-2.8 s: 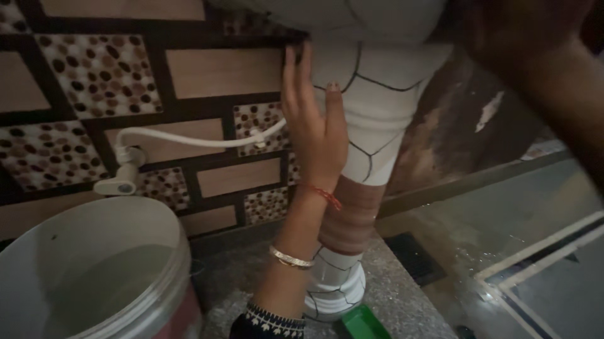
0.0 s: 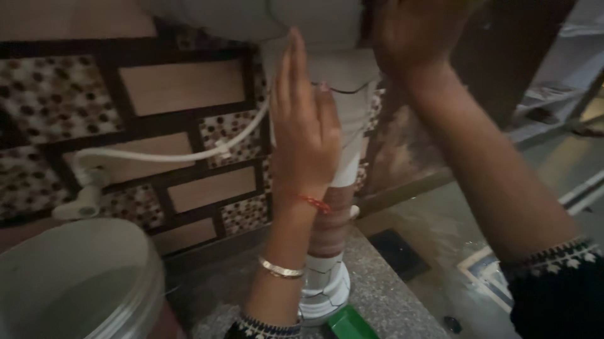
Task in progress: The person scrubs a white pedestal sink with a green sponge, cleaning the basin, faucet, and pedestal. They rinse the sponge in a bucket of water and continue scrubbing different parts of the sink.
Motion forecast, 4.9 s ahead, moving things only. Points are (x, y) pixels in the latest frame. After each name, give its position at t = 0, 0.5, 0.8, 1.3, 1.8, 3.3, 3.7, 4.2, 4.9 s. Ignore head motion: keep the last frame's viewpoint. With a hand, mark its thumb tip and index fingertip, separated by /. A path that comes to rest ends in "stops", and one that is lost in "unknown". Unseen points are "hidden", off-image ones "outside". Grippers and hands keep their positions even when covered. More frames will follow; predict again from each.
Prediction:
green scrub sponge: hidden hidden hidden hidden (370, 31) (367, 69) hidden hidden hidden
left hand: (320, 89)/(292, 39) (267, 76)/(226, 49) (258, 74)/(216, 49) (238, 76)/(201, 57) (258, 77)/(228, 53) (439, 130)/(398, 91) (363, 92)/(328, 68) (315, 92)/(303, 75) (318, 141)/(276, 117)

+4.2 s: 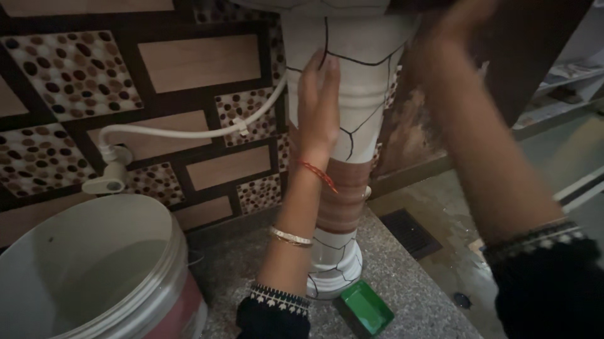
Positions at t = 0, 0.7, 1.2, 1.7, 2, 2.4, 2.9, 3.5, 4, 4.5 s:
green scrub sponge: hidden hidden hidden (337, 168) (336, 181) (306, 135) (327, 157) (350, 183) hidden hidden
left hand: (332, 65)/(319, 49) (334, 118)/(291, 94) (312, 168)/(285, 146) (333, 214)/(308, 180) (315, 231)/(286, 190) (277, 177)/(269, 168) (303, 168)/(282, 148) (340, 193)/(301, 170) (333, 260)/(321, 235) (350, 315)/(334, 305)
right hand: (368, 30)/outside (378, 85)/(351, 94) (367, 149)/(349, 147) (324, 184)/(325, 157) (349, 210)/(322, 186) (289, 158)/(284, 131) (326, 230)/(309, 224) (340, 194)/(359, 164) (357, 181)/(337, 184) (353, 277)/(354, 277)

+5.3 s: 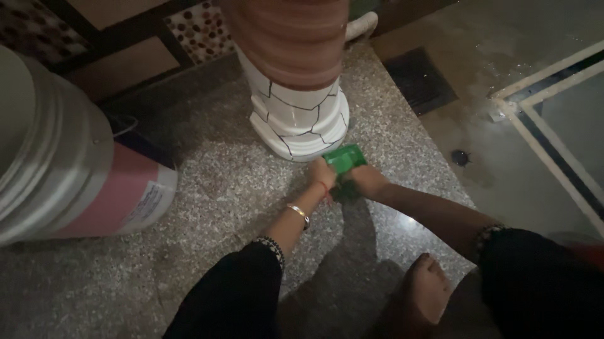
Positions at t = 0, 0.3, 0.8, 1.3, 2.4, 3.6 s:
green scrub sponge: (345, 190) (344, 150) (339, 45) hidden hidden (331, 103)
green plastic soap dish: (345, 164) (352, 170) (359, 154) stops
left hand: (331, 165)/(326, 166) (328, 161)/(324, 158) (327, 73)/(318, 54) (322, 70)/(249, 38) (303, 77)/(238, 57) (300, 89)/(241, 77)
right hand: (349, 190)/(347, 188) (355, 155)/(350, 150) (347, 24)/(332, 15) (331, 46)/(314, 43) (329, 79)/(320, 75) (335, 97)/(326, 90)

